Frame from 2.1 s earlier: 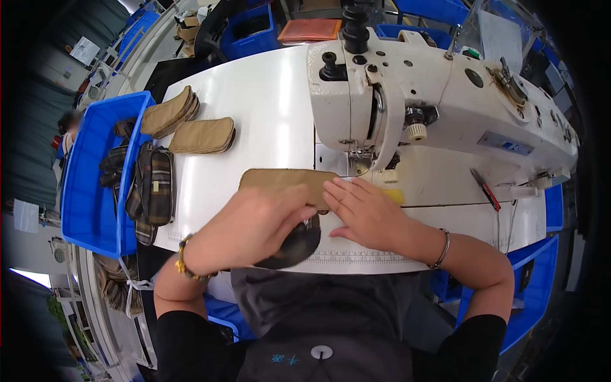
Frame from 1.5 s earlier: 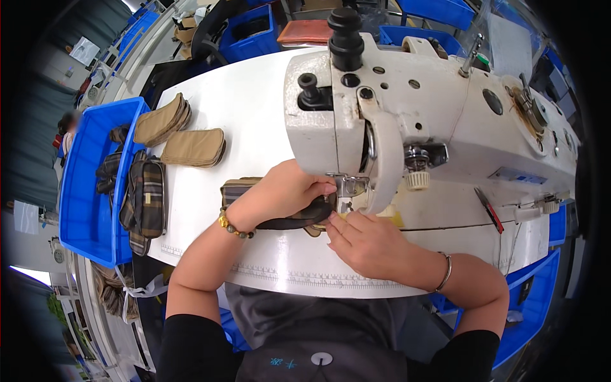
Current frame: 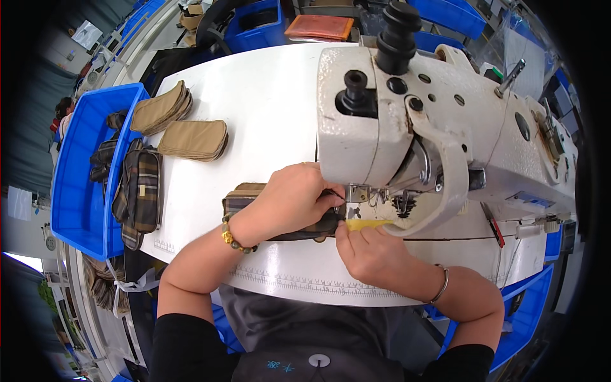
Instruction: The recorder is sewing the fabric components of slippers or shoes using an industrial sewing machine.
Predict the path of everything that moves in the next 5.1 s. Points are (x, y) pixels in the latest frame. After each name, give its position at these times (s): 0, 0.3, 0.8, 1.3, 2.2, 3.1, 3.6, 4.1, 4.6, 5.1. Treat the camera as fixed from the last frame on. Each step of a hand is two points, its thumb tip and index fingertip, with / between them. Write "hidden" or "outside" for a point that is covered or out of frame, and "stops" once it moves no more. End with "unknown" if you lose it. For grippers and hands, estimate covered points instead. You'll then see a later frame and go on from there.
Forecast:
plaid fabric piece with tan backing: (282, 214) (282, 214) (285, 212) (285, 212) (298, 194) (291, 184) stops
left hand: (334, 201)/(336, 197) (337, 200)/(338, 194) (338, 197)/(339, 187) (335, 206)/(332, 199) (342, 160)/(348, 145) (341, 204)/(351, 188) (340, 202)/(349, 186) (339, 190)/(338, 182) (340, 198)/(338, 181) (345, 198)/(346, 181)
right hand: (354, 244)/(346, 226) (354, 246)/(346, 229) (355, 248)/(344, 227) (358, 250)/(346, 227) (374, 215)/(361, 193) (360, 201)/(362, 199) (366, 205)/(361, 199) (369, 222)/(358, 205) (369, 220)/(359, 208) (371, 210)/(359, 197)

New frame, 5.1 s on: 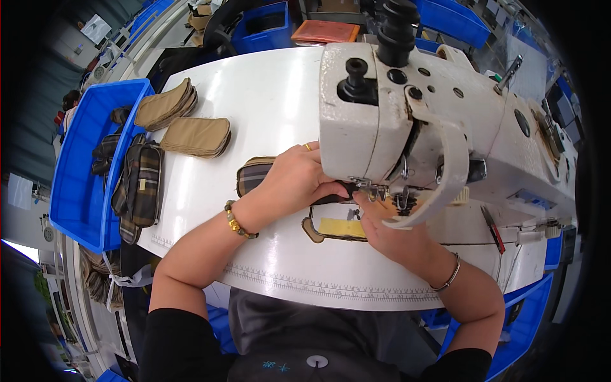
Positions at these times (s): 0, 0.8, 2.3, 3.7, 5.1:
plaid fabric piece with tan backing: (291, 181) (290, 183) (305, 231) (304, 238) (327, 229)
left hand: (345, 199)/(346, 182) (338, 197)/(341, 182) (340, 190)/(337, 177) (333, 180)/(325, 173) (319, 236)/(339, 206)
right hand: (370, 213)/(358, 199) (369, 230)/(355, 208) (363, 239)/(350, 218) (337, 260)/(339, 249) (348, 258)/(354, 245)

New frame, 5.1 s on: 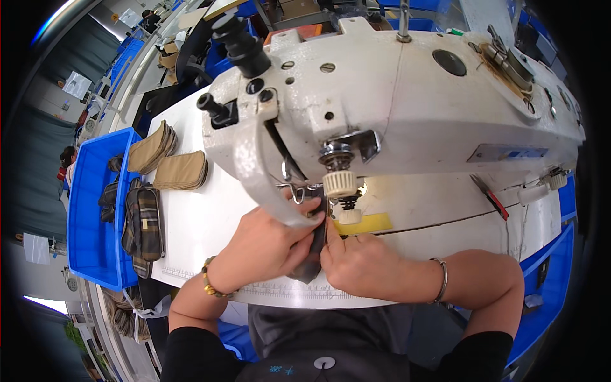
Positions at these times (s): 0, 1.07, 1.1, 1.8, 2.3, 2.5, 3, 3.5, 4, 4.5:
plaid fabric piece with tan backing: (309, 234) (314, 218) (313, 218) (304, 203) (317, 202) (318, 201) (303, 198) (315, 200) stops
left hand: (301, 242)/(315, 210) (314, 255)/(325, 235) (314, 255)/(325, 235) (317, 229)/(323, 209) (305, 241)/(318, 223) (308, 241)/(319, 226) (314, 237)/(324, 223) (303, 216)/(312, 198) (298, 205)/(306, 199) (299, 201)/(308, 197)
right hand: (337, 258)/(341, 244) (338, 279)/(338, 269) (337, 279)/(339, 269) (341, 254)/(334, 240) (339, 260)/(337, 242) (339, 264)/(335, 245) (337, 261)/(336, 247) (338, 232)/(328, 216) (327, 205)/(336, 203) (331, 205)/(335, 204)

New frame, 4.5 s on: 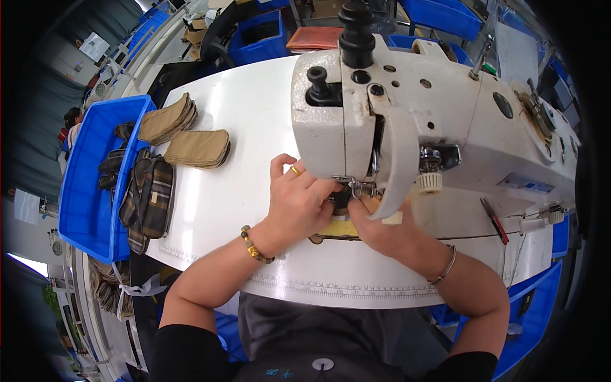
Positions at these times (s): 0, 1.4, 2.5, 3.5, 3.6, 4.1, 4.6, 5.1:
left hand: (320, 197)/(331, 194) (339, 206)/(317, 193) (333, 216)/(339, 200) (336, 219)/(337, 201) (335, 217)/(337, 201) (334, 210)/(338, 199) (335, 212)/(340, 201) (336, 214)/(341, 205)
right hand: (351, 206)/(354, 205) (353, 208)/(359, 206) (351, 209)/(355, 209) (357, 245)/(345, 219) (356, 244)/(344, 219) (355, 240)/(345, 217) (358, 242)/(346, 218) (368, 229)/(357, 212)

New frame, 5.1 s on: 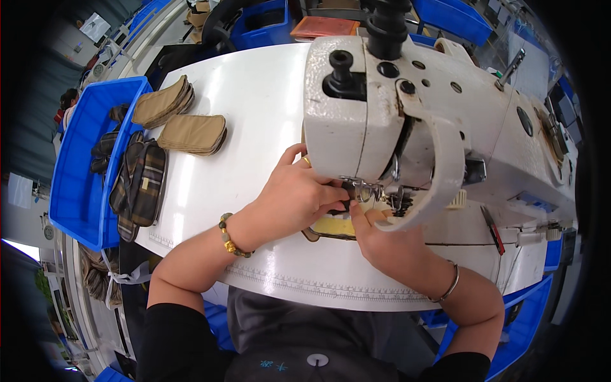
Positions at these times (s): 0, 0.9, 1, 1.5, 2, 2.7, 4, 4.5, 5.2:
plaid fabric piece with tan backing: (338, 196) (332, 192) (329, 193) (325, 191) (325, 186) (313, 162) (279, 167) (288, 202) (281, 182)
left hand: (336, 211)/(341, 201) (334, 191)/(340, 166) (333, 188)/(337, 162) (330, 184)/(336, 164) (336, 179)/(340, 167) (338, 192)/(341, 167) (338, 181)/(341, 163) (333, 181)/(340, 160) (311, 197)/(324, 189)
right hand: (367, 229)/(357, 210) (359, 231)/(348, 211) (356, 232)/(351, 222) (352, 224)/(338, 200) (355, 216)/(345, 203) (352, 227)/(340, 207) (360, 223)/(351, 208) (359, 227)/(348, 205) (354, 229)/(355, 222)

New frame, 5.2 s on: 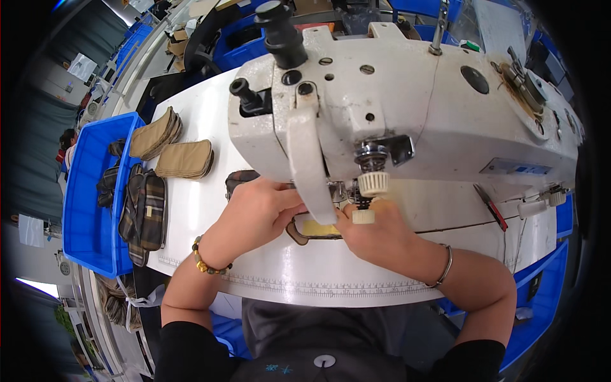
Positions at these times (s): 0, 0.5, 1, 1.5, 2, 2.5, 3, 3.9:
plaid fabric piece with tan backing: (267, 193) (281, 207) (281, 217) (278, 212) (271, 203) stops
left hand: (297, 203)/(308, 194) (294, 187)/(308, 179) (313, 218)/(333, 204) (302, 206)/(315, 194) (309, 207)/(323, 191) (317, 216)/(329, 198) (315, 215)/(328, 197) (308, 216)/(311, 211)
right hand: (346, 228)/(346, 221) (338, 228)/(324, 216) (327, 248)/(320, 241) (342, 234)/(332, 217) (337, 242)/(335, 228) (339, 240)/(337, 233) (340, 239)/(337, 232) (337, 235)/(334, 231)

